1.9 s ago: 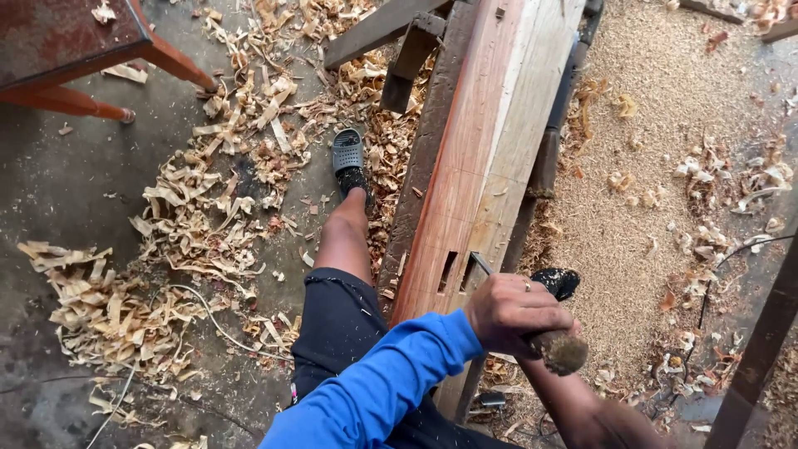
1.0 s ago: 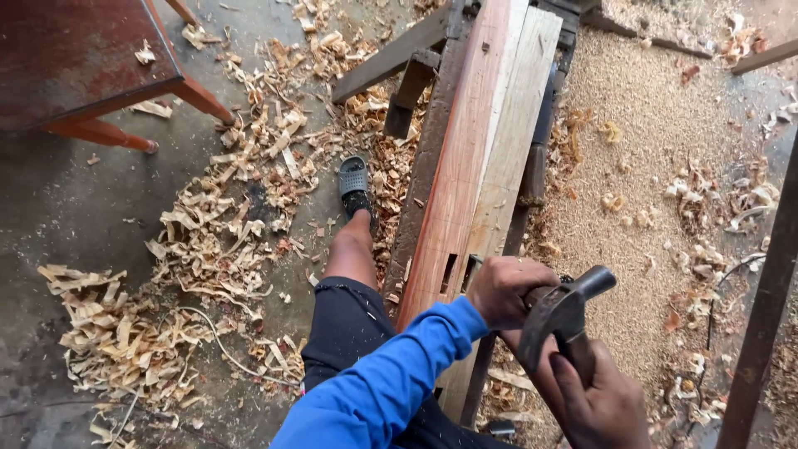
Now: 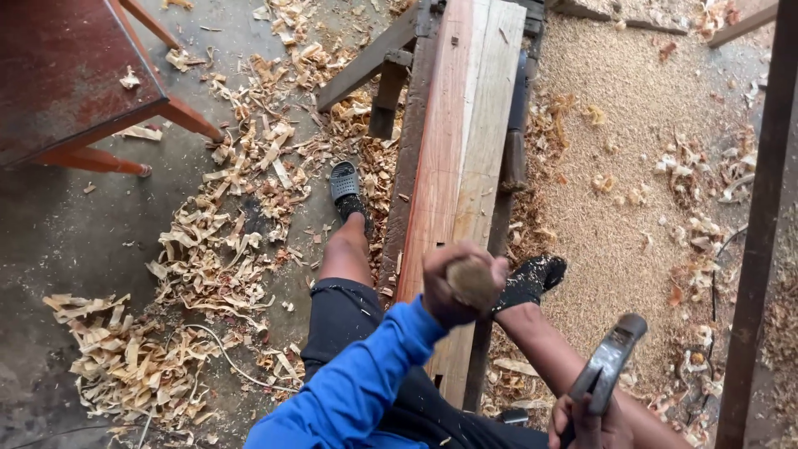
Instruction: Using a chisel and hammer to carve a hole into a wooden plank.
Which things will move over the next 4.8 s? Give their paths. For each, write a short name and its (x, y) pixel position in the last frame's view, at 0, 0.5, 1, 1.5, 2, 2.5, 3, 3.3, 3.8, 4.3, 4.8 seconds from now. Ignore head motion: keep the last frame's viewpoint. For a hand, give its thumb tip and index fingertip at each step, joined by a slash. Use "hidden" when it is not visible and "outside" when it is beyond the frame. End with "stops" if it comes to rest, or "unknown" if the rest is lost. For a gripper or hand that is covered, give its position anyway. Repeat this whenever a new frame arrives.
claw hammer: (598, 380) (565, 380) (596, 358) (465, 271) (525, 282) (559, 300) (559, 351) (555, 332) (546, 329) (563, 345) (568, 343)
narrow chisel with wooden handle: (468, 281) (452, 254) (449, 266) (458, 241) (461, 214) (464, 189) (473, 185) (495, 197) (506, 212) (516, 254) (510, 243)
left hand: (504, 268)/(484, 262) (476, 234)/(457, 229) (470, 243)/(459, 243) (473, 236)/(462, 232) (453, 207)/(447, 210) (491, 174)/(477, 165) (515, 129)/(495, 134) (517, 183)/(500, 178) (524, 204)/(504, 197) (493, 280)/(521, 278) (490, 216)/(533, 190)
right hand: (583, 397)/(567, 388) (560, 398)/(538, 389) (572, 392)/(560, 362) (485, 312)/(519, 268) (515, 320)/(545, 295) (549, 328)/(536, 320) (570, 340)/(544, 348) (560, 333)/(535, 341) (547, 333)/(524, 337) (571, 341)/(543, 348) (578, 338)/(548, 343)

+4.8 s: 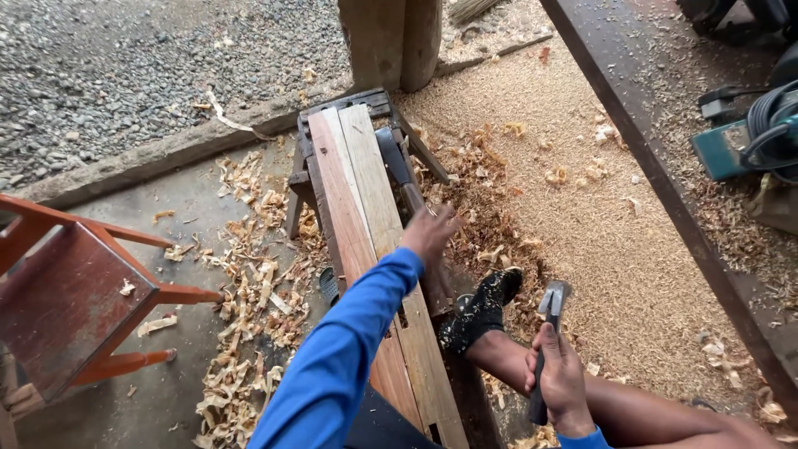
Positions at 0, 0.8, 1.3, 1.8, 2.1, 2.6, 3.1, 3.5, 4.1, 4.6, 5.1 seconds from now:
claw hammer: (547, 337) (539, 332) (523, 340) (551, 281) (434, 269) (411, 273) (439, 288) (500, 328) (445, 287) (436, 297) (497, 287)
wide-blade chisel with wooden handle: (404, 181) (370, 251) (400, 252) (410, 244) (396, 236) (377, 224) (361, 215) (403, 244) hidden hidden (403, 263)
left hand: (439, 260)/(461, 221) (385, 241)/(383, 223) (435, 257)/(419, 244) (439, 254)/(431, 241) (416, 258)/(412, 251) (357, 241)/(379, 238) (360, 215)/(374, 214) (432, 250)/(424, 245) (436, 268)/(431, 255) (422, 270)/(414, 254) (428, 269)/(424, 267)
right hand: (551, 327)/(534, 346) (541, 327)/(523, 344) (523, 344)/(508, 359) (536, 322)/(518, 315) (437, 301)/(462, 288) (421, 325)/(444, 310) (437, 336)/(457, 323) (495, 357)/(485, 353) (455, 314)/(468, 295) (443, 330)/(467, 315) (495, 339)/(493, 337)

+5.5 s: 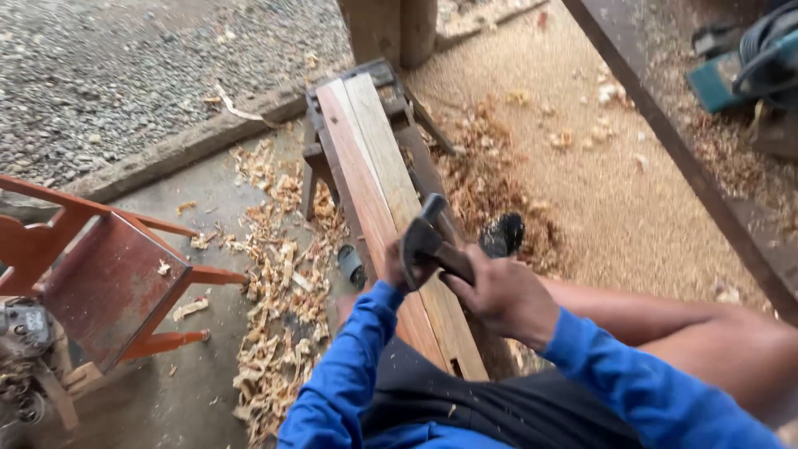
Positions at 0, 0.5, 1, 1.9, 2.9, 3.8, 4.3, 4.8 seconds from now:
claw hammer: (436, 247) (570, 291) (526, 288) (479, 217) (545, 244) (536, 274) (427, 229) (526, 250)
wide-blade chisel with wooden handle: (388, 210) (354, 201) (356, 218) (384, 229) (388, 236) (381, 233) (380, 237) (441, 214)
left hand: (434, 236)/(428, 224) (388, 196)/(368, 173) (406, 205)/(393, 197) (418, 227)/(406, 216) (425, 236)/(415, 226) (415, 233)/(404, 224) (429, 243)/(421, 232) (481, 218)/(468, 187)
right hand: (450, 275)/(469, 250) (566, 286)/(556, 303) (524, 287)/(515, 305) (473, 260)/(469, 261) (542, 249)/(530, 267) (530, 284)/(519, 295) (443, 269)/(459, 249) (519, 260)/(519, 275)

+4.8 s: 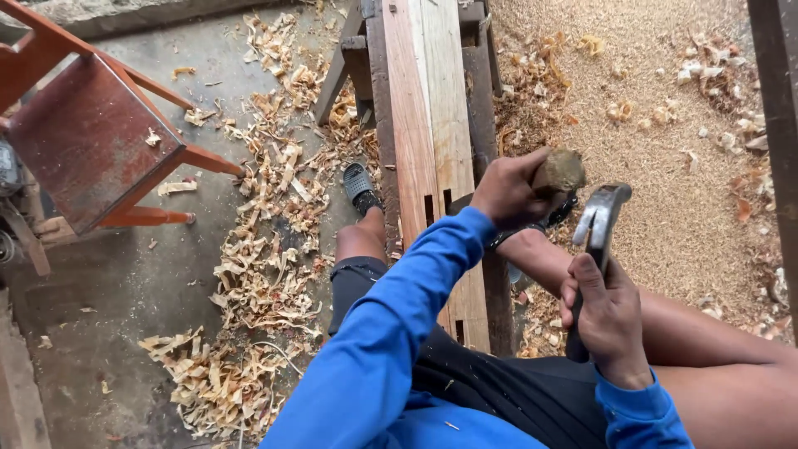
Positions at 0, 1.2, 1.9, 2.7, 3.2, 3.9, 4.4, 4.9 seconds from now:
claw hammer: (594, 249) (588, 263) (611, 274) (587, 297) (592, 296) (566, 291) (515, 181) (540, 232)
narrow chisel with wooden handle: (485, 183) (485, 183) (485, 183) (485, 183) (523, 164) (477, 182) (466, 197) (457, 212)
wide-blade chisel with wooden handle: (524, 185) (422, 195) (537, 175) (448, 80) (450, 62) stops
left hand: (548, 195)/(545, 154) (455, 185)/(447, 178) (541, 186)/(544, 149) (450, 156)/(481, 136) (527, 182)/(538, 158) (503, 178)/(494, 166) (494, 189)/(494, 160) (490, 198)/(475, 190)
right hand: (584, 259)/(571, 272) (586, 271)/(564, 279) (604, 278)/(577, 282) (588, 293)/(563, 301) (592, 292)/(565, 301) (564, 293)/(543, 303) (516, 227)/(535, 210) (524, 263)/(529, 257)

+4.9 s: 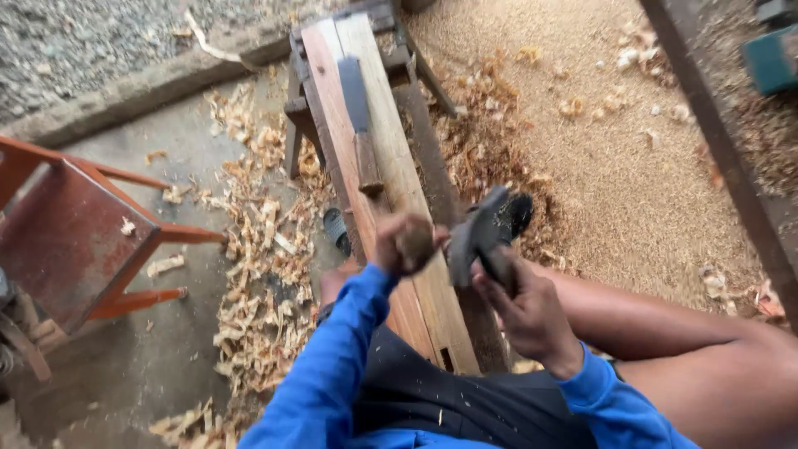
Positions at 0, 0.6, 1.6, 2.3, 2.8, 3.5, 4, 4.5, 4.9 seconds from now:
claw hammer: (486, 247) (545, 249) (441, 189) (513, 228) (534, 241) (520, 238) (520, 214) (524, 193) (440, 168)
narrow chisel with wooden handle: (411, 239) (394, 151) hidden (387, 165) (409, 134) (399, 189) (380, 189) (409, 188) (410, 184)
left hand: (441, 220)/(427, 214) (423, 123)/(417, 130) (432, 198)/(428, 179) (409, 146)/(401, 155) (442, 116)/(429, 126) (434, 177)/(420, 183) (416, 177)/(405, 183) (439, 178)/(425, 184) (433, 185)/(427, 162)
right hand: (475, 281)/(483, 272) (540, 258)/(527, 272) (446, 224)/(467, 211) (506, 255)/(496, 251) (525, 252)/(515, 259) (512, 256)/(495, 251) (506, 255)/(492, 248) (514, 238)/(495, 221) (445, 208)/(465, 193)

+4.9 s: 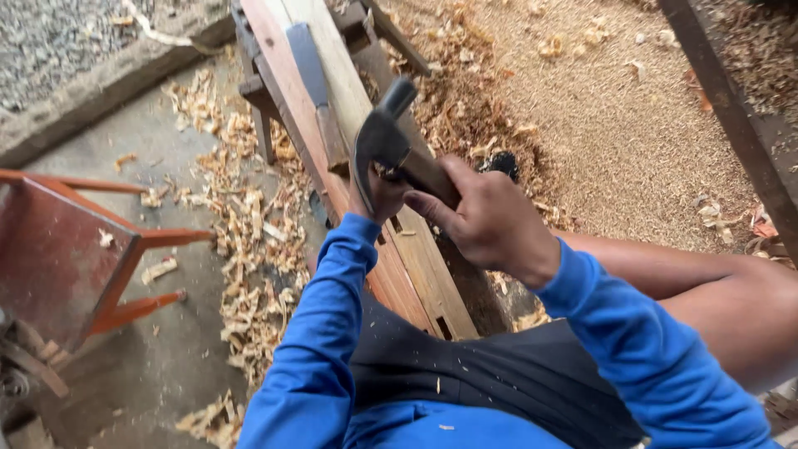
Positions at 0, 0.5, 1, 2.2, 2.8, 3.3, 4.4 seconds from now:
claw hammer: (401, 156) (476, 207) (499, 211) (496, 234) (497, 230) (500, 232) (508, 247)
narrow chisel with wooden handle: (384, 172) (386, 166) (358, 140) (386, 188) (391, 203) (372, 158) (409, 270)
left hand: (410, 168)/(398, 144) (413, 154)/(399, 161) (386, 120)/(376, 124) (416, 169)/(403, 177) (415, 178)/(403, 185) (377, 109)/(363, 110) (445, 252)/(428, 253)
right hand: (412, 200)/(435, 178) (464, 239)/(471, 233) (495, 234)/(485, 240) (494, 253)/(485, 265) (495, 247)/(489, 268) (496, 245)/(491, 265) (506, 258)/(496, 273)

